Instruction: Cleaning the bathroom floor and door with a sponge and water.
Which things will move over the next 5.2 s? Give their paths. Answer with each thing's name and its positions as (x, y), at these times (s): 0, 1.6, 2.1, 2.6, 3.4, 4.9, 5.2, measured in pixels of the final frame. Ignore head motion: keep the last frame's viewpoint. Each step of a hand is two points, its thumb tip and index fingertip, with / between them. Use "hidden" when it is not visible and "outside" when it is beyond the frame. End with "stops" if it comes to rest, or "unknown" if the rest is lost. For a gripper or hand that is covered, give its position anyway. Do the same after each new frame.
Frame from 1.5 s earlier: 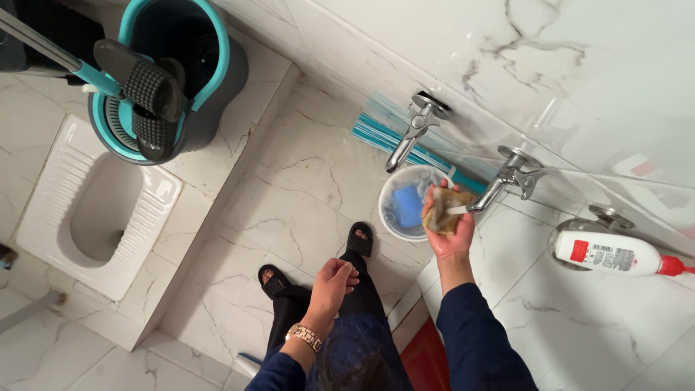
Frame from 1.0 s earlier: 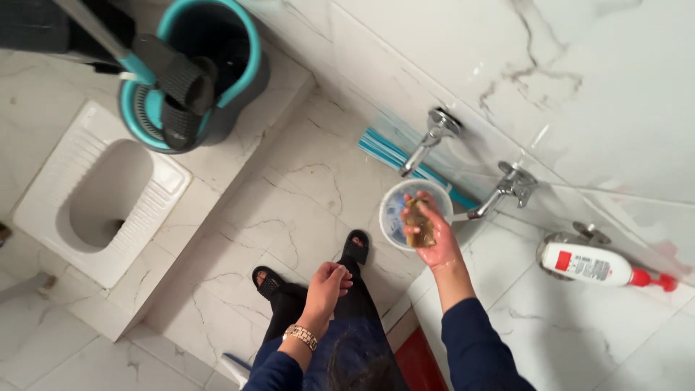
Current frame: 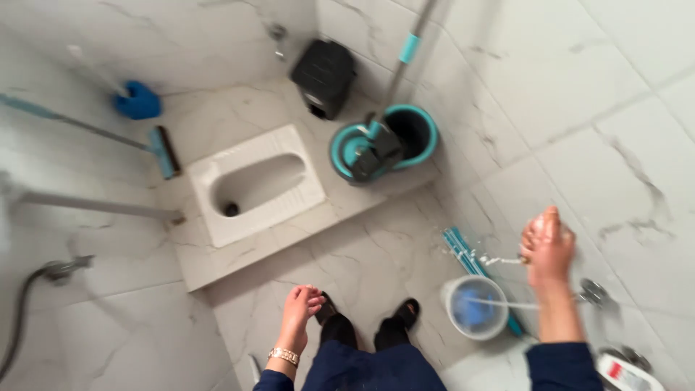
yellow-green sponge: (540, 239) (141, 46) (194, 57) (237, 66) outside hidden hidden
left hand: (308, 286)/(315, 289) outside outside outside outside outside outside
right hand: (556, 207)/(542, 233) (139, 46)/(149, 40) unknown

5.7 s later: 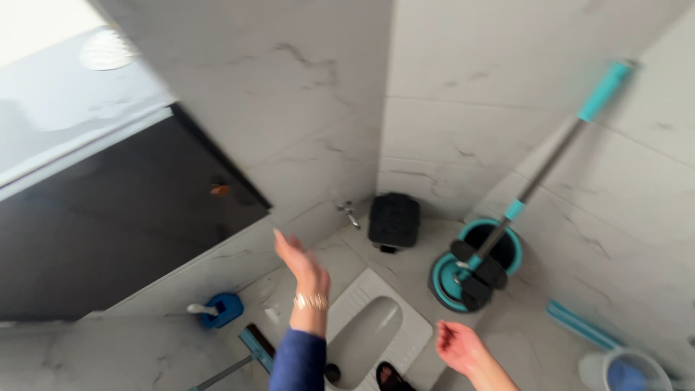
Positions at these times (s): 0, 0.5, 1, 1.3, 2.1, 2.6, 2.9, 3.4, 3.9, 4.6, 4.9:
white bottle with red pump: hidden hidden outside outside outside outside outside outside outside outside (477, 358)
left hand: (278, 237)/(281, 235) (445, 361)/(455, 364) outside outside outside outside outside outside outside outside (430, 350)/(412, 332)
right hand: (448, 324)/(443, 324) (494, 355)/(491, 355) outside outside outside outside outside outside outside outside (469, 353)/(458, 331)

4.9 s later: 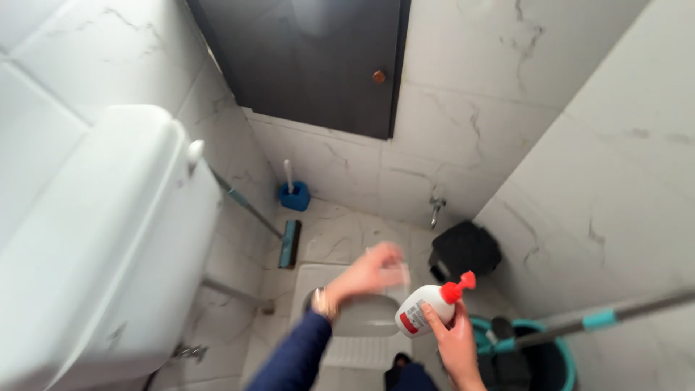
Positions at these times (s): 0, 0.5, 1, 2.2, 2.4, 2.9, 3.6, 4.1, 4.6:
dark grey cabinet door: (304, 60) (301, 65) (264, 90) (263, 87) (289, 55) (308, 35) (284, 44) stops
white bottle with red pump: (430, 307) (463, 262) (402, 173) (378, 88) (378, 88) hidden hidden hidden hidden
white Dettol bottle with pink pump: outside outside outside outside outside outside outside outside (63, 179)
left hand: (400, 272)/(401, 253) (373, 76)/(379, 85) (313, 147)/(315, 148) (308, 155)/(312, 156) (349, 112)/(351, 114) (383, 80)/(380, 86) (55, 316)/outside outside (94, 171)/(53, 162)
right hand: (427, 308)/(435, 293) (459, 266)/(469, 256) (399, 178)/(407, 171) (375, 142)/(382, 146) (403, 189)/(396, 194) (452, 260)/(446, 265) (233, 237)/(233, 246) (211, 258)/(217, 266) (167, 232)/(161, 183)

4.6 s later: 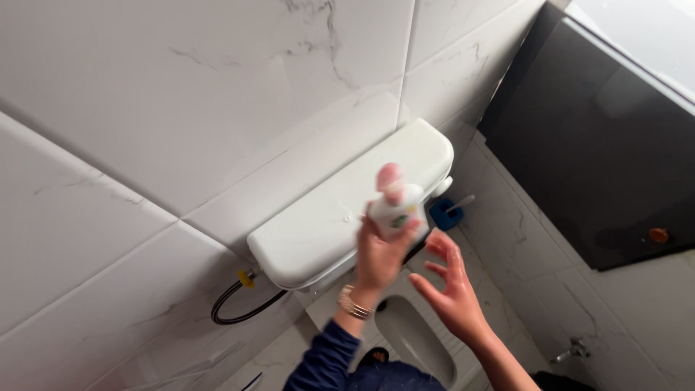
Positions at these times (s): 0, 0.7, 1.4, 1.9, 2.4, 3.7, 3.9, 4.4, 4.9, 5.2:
white Dettol bottle with pink pump: (395, 211) (529, 286) outside outside outside outside outside outside outside outside
left hand: (417, 222)/(399, 197) (528, 292)/(539, 266) outside outside outside outside outside outside outside outside
right hand: (415, 277)/(433, 238) (480, 312)/(501, 287) outside outside outside outside outside outside outside outside

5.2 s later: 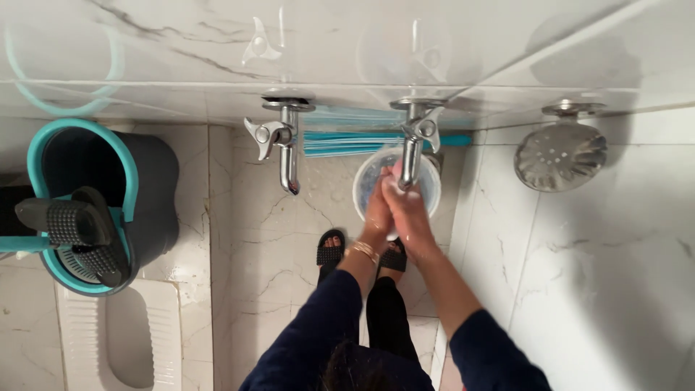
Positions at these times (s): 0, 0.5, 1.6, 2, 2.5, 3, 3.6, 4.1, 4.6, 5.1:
white Dettol bottle with pink pump: (397, 195) (506, 219) (597, 173) (606, 147) (607, 146) (625, 140) (615, 152) (624, 149) (604, 152) (596, 146)
left hand: (389, 184)/(399, 180) (452, 180)/(466, 199) (542, 215)/(561, 167) (560, 209)/(559, 146) (562, 195)/(558, 133) (629, 166)/(597, 122) (624, 172)/(613, 136) (628, 181)/(613, 130) (575, 185)/(576, 141) (533, 187)/(541, 138)
right hand: (388, 184)/(395, 167) (500, 247)/(546, 211) (573, 192)/(604, 161) (594, 168)/(610, 134) (603, 171)/(678, 151) outside (678, 121)/(662, 153) outside (583, 185)/(630, 160) (579, 190)/(618, 169)

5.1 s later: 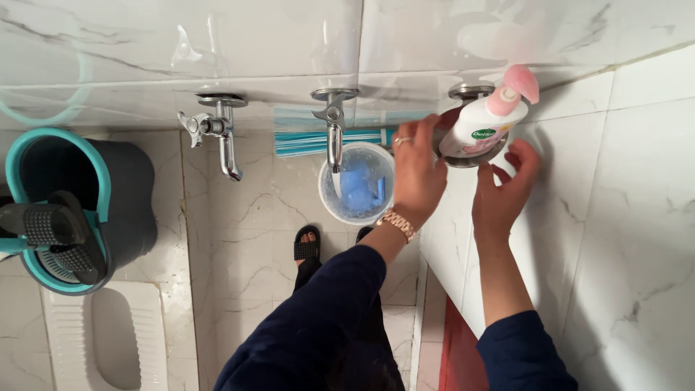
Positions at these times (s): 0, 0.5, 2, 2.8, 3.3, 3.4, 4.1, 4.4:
white Dettol bottle with pink pump: (486, 124) (486, 124) (486, 124) (498, 117) (498, 106) (499, 103) (480, 140) (495, 114)
left hand: (439, 161)/(435, 117) (436, 140)/(446, 138) (443, 122)/(447, 127) (444, 122)/(446, 131) (444, 125)/(449, 136) (446, 124)/(450, 135) (435, 124)/(456, 134) (443, 134)/(457, 141)
right hand: (481, 162)/(510, 141) (494, 151)/(475, 141) (508, 141)/(488, 133) (509, 123)/(497, 119) (512, 125)/(495, 123) (510, 126)/(493, 120) (474, 152)/(500, 105) (494, 130)/(507, 96)

